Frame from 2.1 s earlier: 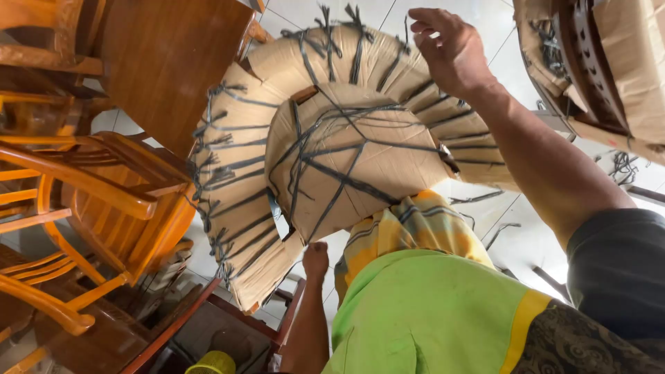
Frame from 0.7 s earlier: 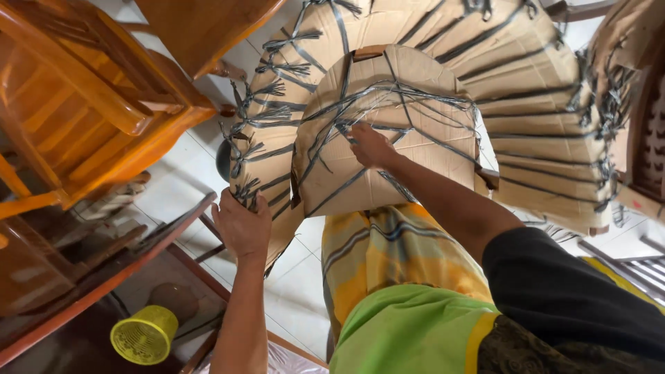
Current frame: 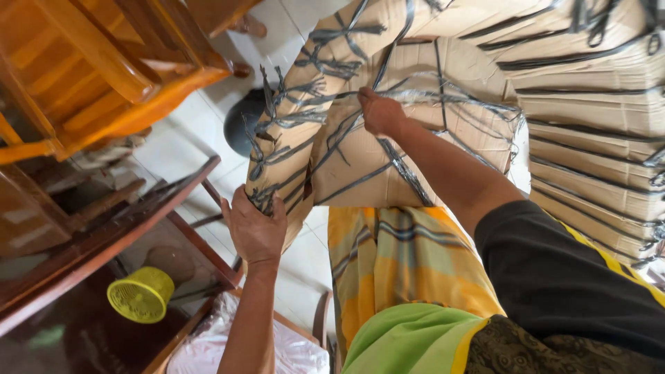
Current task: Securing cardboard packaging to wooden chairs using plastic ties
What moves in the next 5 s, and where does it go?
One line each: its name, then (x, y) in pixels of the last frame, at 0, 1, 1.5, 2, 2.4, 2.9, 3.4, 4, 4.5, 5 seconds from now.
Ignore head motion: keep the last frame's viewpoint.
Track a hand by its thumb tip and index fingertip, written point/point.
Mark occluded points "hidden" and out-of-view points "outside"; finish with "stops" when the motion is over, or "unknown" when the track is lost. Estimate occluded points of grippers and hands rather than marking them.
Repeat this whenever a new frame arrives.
cardboard-wrapped wooden armchair: (421, 114) (423, 128) stops
gray plastic tie: (400, 96) (369, 225) (350, 273) (377, 275) (380, 256) (381, 271) (394, 269) (383, 270) (396, 271) (389, 272)
left hand: (275, 197)/(242, 185) (298, 252)/(286, 236) (327, 232)/(345, 233) (370, 278)/(372, 272) (374, 271)/(374, 271) (376, 267)/(376, 267) (387, 275)/(387, 275) (375, 271)/(377, 269) (390, 279)/(390, 274) (381, 272)/(384, 271)
right hand: (370, 118)/(360, 101) (388, 266)/(379, 240) (377, 280)/(366, 265) (395, 280)/(380, 269) (397, 236)/(388, 233) (387, 284)/(385, 272) (406, 263)/(395, 272) (395, 270)/(390, 265) (404, 272)/(400, 266) (399, 273)/(389, 276)

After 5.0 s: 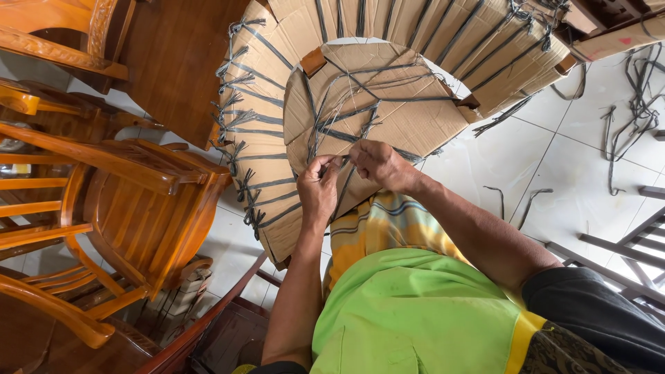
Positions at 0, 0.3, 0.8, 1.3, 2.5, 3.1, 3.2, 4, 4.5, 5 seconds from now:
gray plastic tie: (345, 159) (358, 146) (357, 128) (321, 167) (350, 142) (362, 134) (367, 123) (401, 44) (387, 75) (396, 55)
left hand: (336, 159)/(339, 158) (348, 157)/(349, 159) (340, 142)/(340, 144) (286, 130)/(287, 130) (307, 169)/(306, 177) (342, 127)/(350, 116) (359, 119)/(375, 112) (384, 80)/(385, 86) (382, 71)/(386, 74) (379, 101)/(380, 103)
right hand: (353, 155)/(352, 166) (369, 132)/(367, 148) (375, 103)/(375, 121) (339, 163)/(335, 168) (397, 108)/(397, 123) (375, 125)/(377, 134) (370, 116)/(372, 126) (430, 14)/(435, 21) outside outside

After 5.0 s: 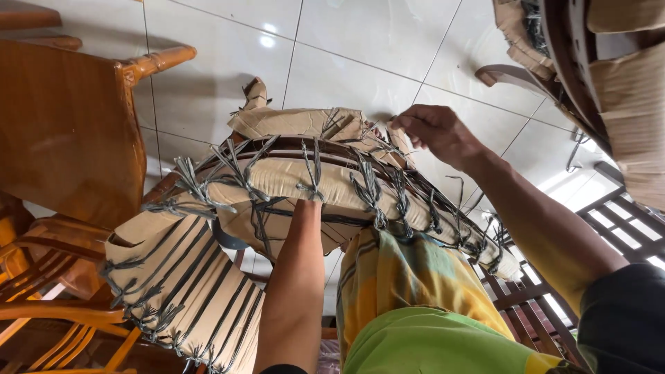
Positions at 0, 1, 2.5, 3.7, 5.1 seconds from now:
gray plastic tie: (327, 152) (345, 98) (313, 250) (327, 237) (325, 231)
left hand: (318, 167)/(319, 173) (330, 163)/(331, 176) (313, 264)/(324, 265) (325, 246)/(322, 231) (320, 229)/(324, 222)
right hand: (403, 121)/(395, 129) (338, 102)/(340, 116) (329, 217)/(341, 215) (326, 237)/(330, 238) (341, 246)/(332, 225)

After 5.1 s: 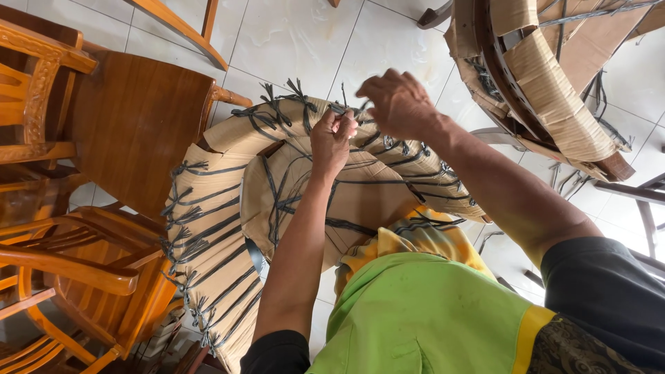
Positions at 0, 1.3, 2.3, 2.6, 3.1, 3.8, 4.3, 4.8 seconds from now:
gray plastic tie: (355, 110) (352, 125) (352, 118) (359, 109) (363, 103) (353, 102) (346, 100) (344, 105)
left hand: (352, 113)/(353, 116) (341, 120)/(341, 119) (344, 137)/(345, 146) (346, 128)/(352, 128) (364, 112)/(362, 104) (357, 104)/(358, 106) (348, 115)/(335, 95) (351, 119)/(337, 93)
right hand: (367, 108)/(362, 100) (353, 119)/(352, 125) (357, 99)/(373, 98) (367, 95)/(381, 94) (372, 99)/(378, 103) (362, 103)/(357, 106) (352, 106)/(353, 106) (354, 108)/(349, 108)

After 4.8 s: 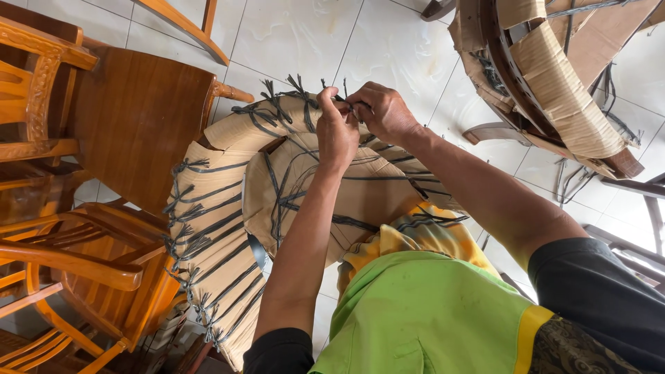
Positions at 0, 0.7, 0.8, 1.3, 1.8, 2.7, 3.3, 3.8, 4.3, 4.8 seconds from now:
gray plastic tie: (345, 102) (352, 106) (351, 109) (355, 109) (356, 112) hidden hidden hidden hidden hidden
gray plastic tie: hidden hidden hidden hidden hidden hidden hidden (289, 170) (283, 168) (253, 263)
left hand: (352, 116)/(337, 90) (347, 116)/(340, 95) (346, 116)/(347, 106) (353, 120)/(350, 117) (347, 129)/(349, 132) (208, 265)/(173, 268) (204, 266)/(183, 268) (205, 267)/(183, 267) (205, 269)/(183, 268) (200, 276)/(153, 281)
right hand: (355, 106)/(350, 105) (355, 109)/(355, 110) (355, 111)/(355, 112) (357, 109)/(356, 112) (362, 94)/(370, 98) (340, 184)/(337, 183) (333, 219)/(330, 215) (282, 202)/(279, 180) (269, 208)/(264, 193) (273, 291)/(262, 268)

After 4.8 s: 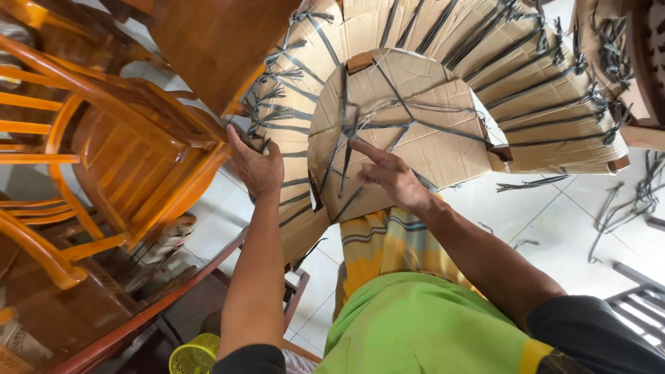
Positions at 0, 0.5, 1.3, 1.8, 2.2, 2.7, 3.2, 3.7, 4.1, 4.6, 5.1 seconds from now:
gray plastic tie: (351, 130) (394, 199) (422, 241) (402, 283) (395, 272) (393, 285) (428, 269) (492, 224) (458, 234) (421, 191) (344, 173)
left hand: (270, 145)/(227, 127) (384, 222)/(388, 227) (365, 259)/(373, 265) (392, 271)/(394, 276) (374, 268)/(373, 270) (361, 265)/(365, 275) (404, 274)/(410, 252) (420, 284)/(412, 290) (399, 275)/(397, 259) (307, 244)/(303, 235) (236, 212)/(241, 208)
right hand: (366, 165)/(354, 143) (424, 209)/(406, 183) (476, 243)/(469, 219) (409, 292)/(402, 247) (408, 280)/(406, 277) (417, 304)/(413, 308) (439, 266)/(426, 271) (498, 236)/(482, 239) (464, 232)/(454, 233) (424, 192)/(418, 191) (341, 175)/(345, 178)

